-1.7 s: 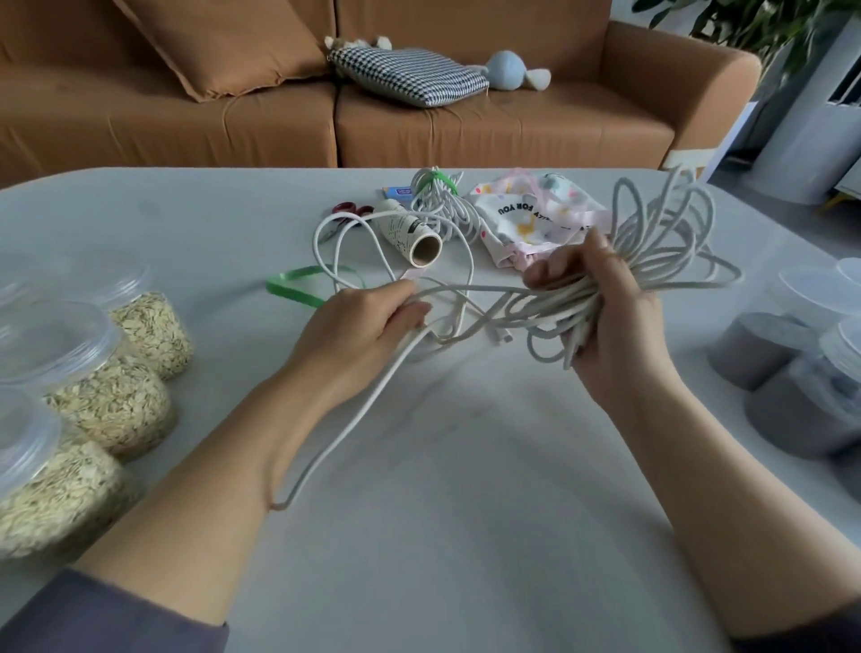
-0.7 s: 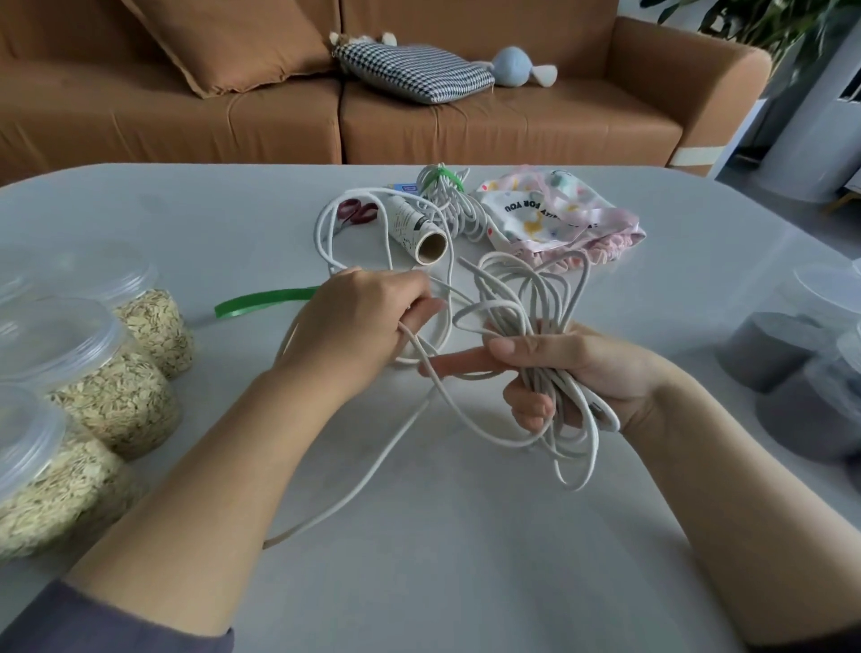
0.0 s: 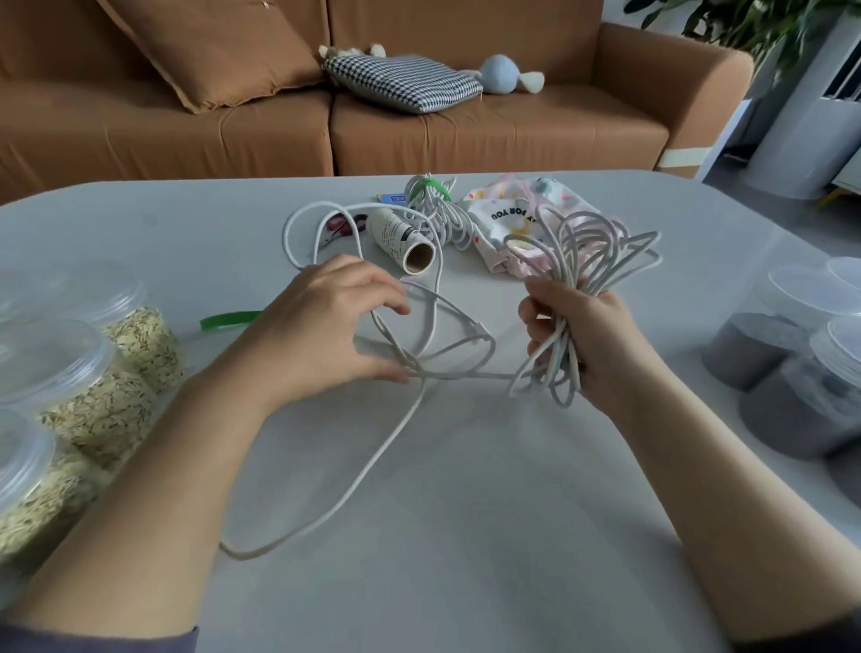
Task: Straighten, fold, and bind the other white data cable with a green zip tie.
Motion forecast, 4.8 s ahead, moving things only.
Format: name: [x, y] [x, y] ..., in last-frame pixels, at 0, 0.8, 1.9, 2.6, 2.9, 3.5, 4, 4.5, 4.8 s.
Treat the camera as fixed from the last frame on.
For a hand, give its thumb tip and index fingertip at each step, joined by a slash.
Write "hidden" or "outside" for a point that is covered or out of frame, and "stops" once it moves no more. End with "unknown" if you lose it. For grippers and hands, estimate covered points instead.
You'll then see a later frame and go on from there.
long white data cable: [565, 296] [547, 297] [575, 285] [555, 332] [537, 334] [501, 352] [574, 298] [547, 304] [542, 299]
left hand: [416, 371]/[400, 315] [288, 248]/[281, 252] [444, 360]/[422, 363] [380, 320]/[373, 324] [408, 317]/[422, 308] [402, 269]/[402, 296] [393, 304]/[378, 316] [442, 312]/[445, 316] [461, 335]/[456, 339]
right hand: [525, 285]/[525, 294] [516, 303]/[526, 335] [532, 260]/[550, 300] [509, 354]/[536, 354] [483, 340]/[485, 348] [446, 361]/[441, 364] [524, 266]/[533, 294] [497, 311]/[457, 288] [479, 308]/[509, 306]

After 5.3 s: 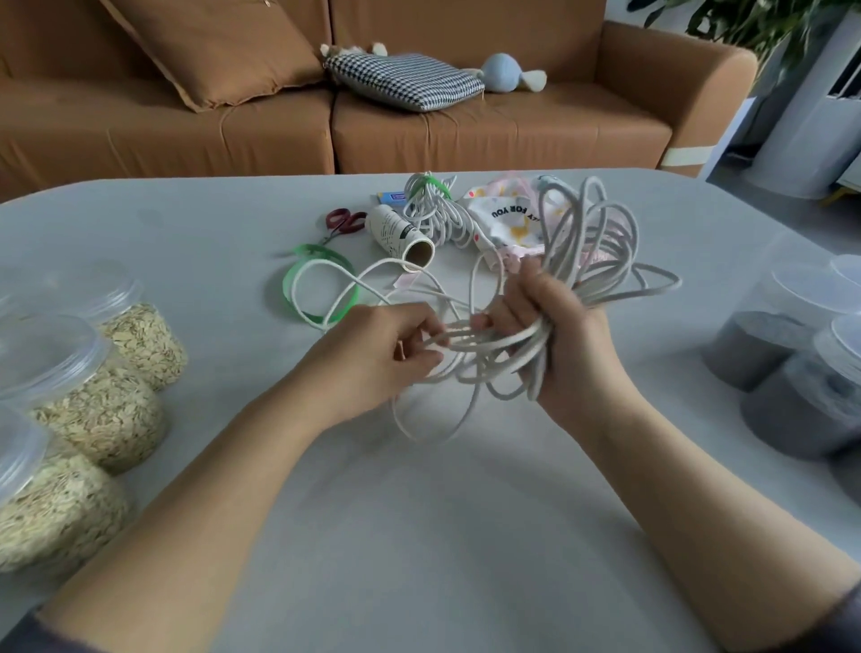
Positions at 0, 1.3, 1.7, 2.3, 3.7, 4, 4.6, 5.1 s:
long white data cable: [554, 296] [515, 346] [570, 304] [589, 283] [521, 309] [537, 301] [605, 290] [596, 287]
left hand: [438, 349]/[440, 349] [425, 303]/[419, 306] [400, 296]/[392, 308] [377, 314]/[392, 315] [452, 339]/[437, 364] [462, 360]/[452, 373] [397, 308]/[377, 338] [427, 343]/[426, 330]
right hand: [511, 269]/[527, 299] [485, 357]/[459, 341] [524, 269]/[533, 286] [557, 249]/[561, 262] [467, 319]/[454, 303] [493, 291]/[495, 312] [554, 259]/[586, 293] [557, 253]/[585, 296]

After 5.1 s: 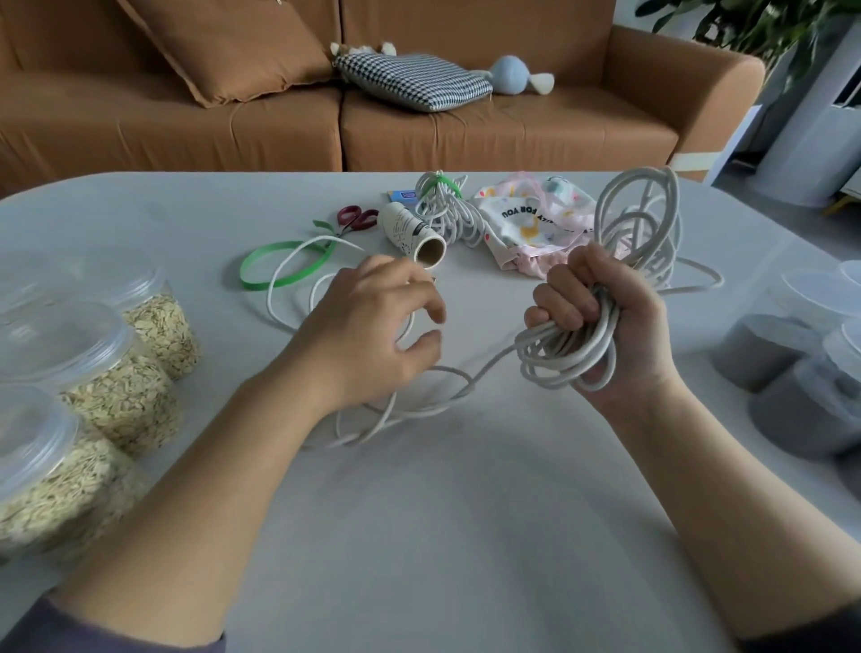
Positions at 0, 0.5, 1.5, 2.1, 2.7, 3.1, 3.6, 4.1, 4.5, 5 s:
long white data cable: [612, 285] [601, 281] [576, 321] [589, 317] [573, 330] [566, 338] [563, 333] [564, 319] [619, 281] [603, 306]
left hand: [443, 338]/[441, 326] [465, 385]/[450, 379] [443, 339]/[411, 358] [432, 321]/[399, 308] [367, 253]/[366, 278] [343, 235]/[333, 261] [351, 286]/[378, 272] [450, 379]/[437, 359] [490, 359]/[452, 371] [432, 320]/[382, 327]
right hand: [574, 252]/[601, 294] [569, 251]/[577, 269] [529, 326]/[564, 321] [556, 330]/[581, 318] [525, 337]/[542, 339] [512, 365]/[532, 353] [511, 344]/[534, 338] [517, 327]/[537, 322] [585, 266]/[589, 270] [573, 303]/[579, 303]

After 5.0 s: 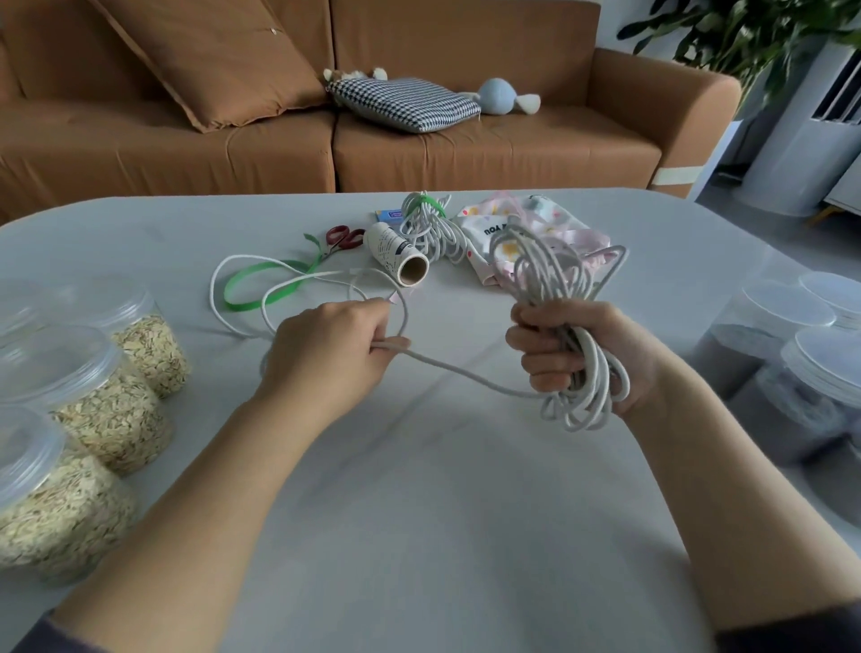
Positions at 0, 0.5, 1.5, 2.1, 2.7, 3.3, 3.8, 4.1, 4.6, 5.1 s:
long white data cable: [568, 320] [513, 337] [519, 324] [484, 342] [521, 310] [522, 312] [507, 313] [577, 294] [520, 350] [494, 354]
left hand: [411, 335]/[361, 344] [412, 335]/[392, 338] [354, 311]/[352, 304] [423, 327]/[417, 321] [410, 321]/[415, 290] [427, 311]/[421, 325] [451, 337]/[437, 353] [445, 346]/[440, 376] [404, 322]/[394, 324] [355, 276]/[354, 304]
right hand: [533, 319]/[546, 318] [462, 361]/[444, 348] [466, 346]/[497, 348] [454, 380]/[452, 368] [502, 312]/[526, 332] [475, 320]/[493, 333] [457, 332]/[471, 320] [550, 264]/[547, 289] [473, 350]/[477, 361] [458, 337]/[475, 370]

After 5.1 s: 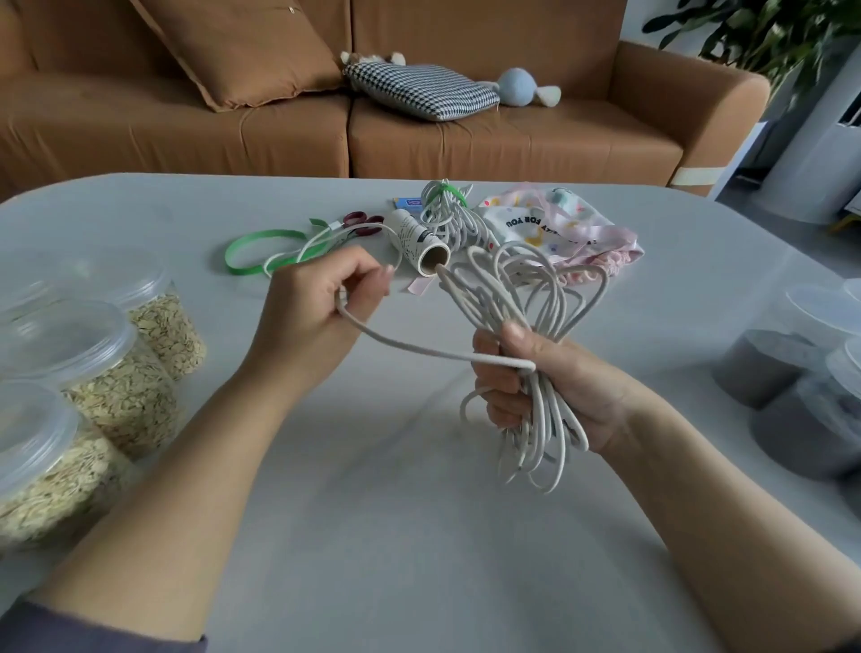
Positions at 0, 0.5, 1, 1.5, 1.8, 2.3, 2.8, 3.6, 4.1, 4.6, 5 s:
long white data cable: [527, 350] [534, 331] [577, 304] [571, 305] [572, 305] [582, 315] [542, 356] [516, 355] [561, 314] [540, 324] [559, 311]
left hand: [382, 262]/[379, 292] [357, 263]/[347, 292] [379, 279]/[378, 278] [453, 334]/[442, 343] [453, 342]/[445, 349] [434, 334]/[408, 340] [408, 300]/[397, 301] [433, 294]/[398, 300] [371, 277]/[365, 296] [449, 334]/[432, 345] [457, 351]/[448, 358]
right hand: [497, 331]/[507, 365] [489, 339]/[479, 366] [545, 276]/[567, 316] [534, 285]/[501, 279] [532, 295]/[534, 285] [557, 292]/[565, 305] [496, 348]/[507, 353] [473, 369]/[488, 358] [518, 304]/[535, 313] [488, 334]/[495, 333] [514, 309]/[510, 290]

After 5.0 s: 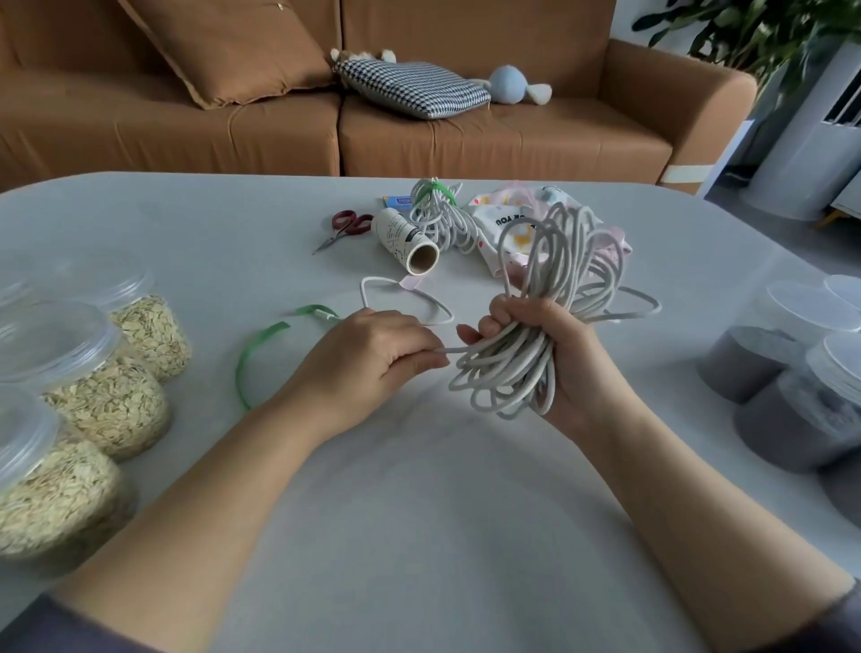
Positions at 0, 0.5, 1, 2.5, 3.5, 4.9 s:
long white data cable: [545, 310] [551, 338] [501, 374] [540, 305] [517, 357] [515, 325]
green zip tie: [266, 345] [266, 345] [266, 345] [266, 345] [266, 345] [370, 377]
left hand: [444, 351]/[436, 357] [391, 307]/[399, 312] [407, 288]/[429, 274] [439, 334]/[437, 336] [436, 328]/[413, 319] [332, 314]/[333, 317]
right hand: [500, 308]/[496, 289] [524, 356]/[516, 332] [473, 408]/[464, 386] [494, 307]/[473, 301] [474, 365]/[477, 363] [470, 340]/[478, 345]

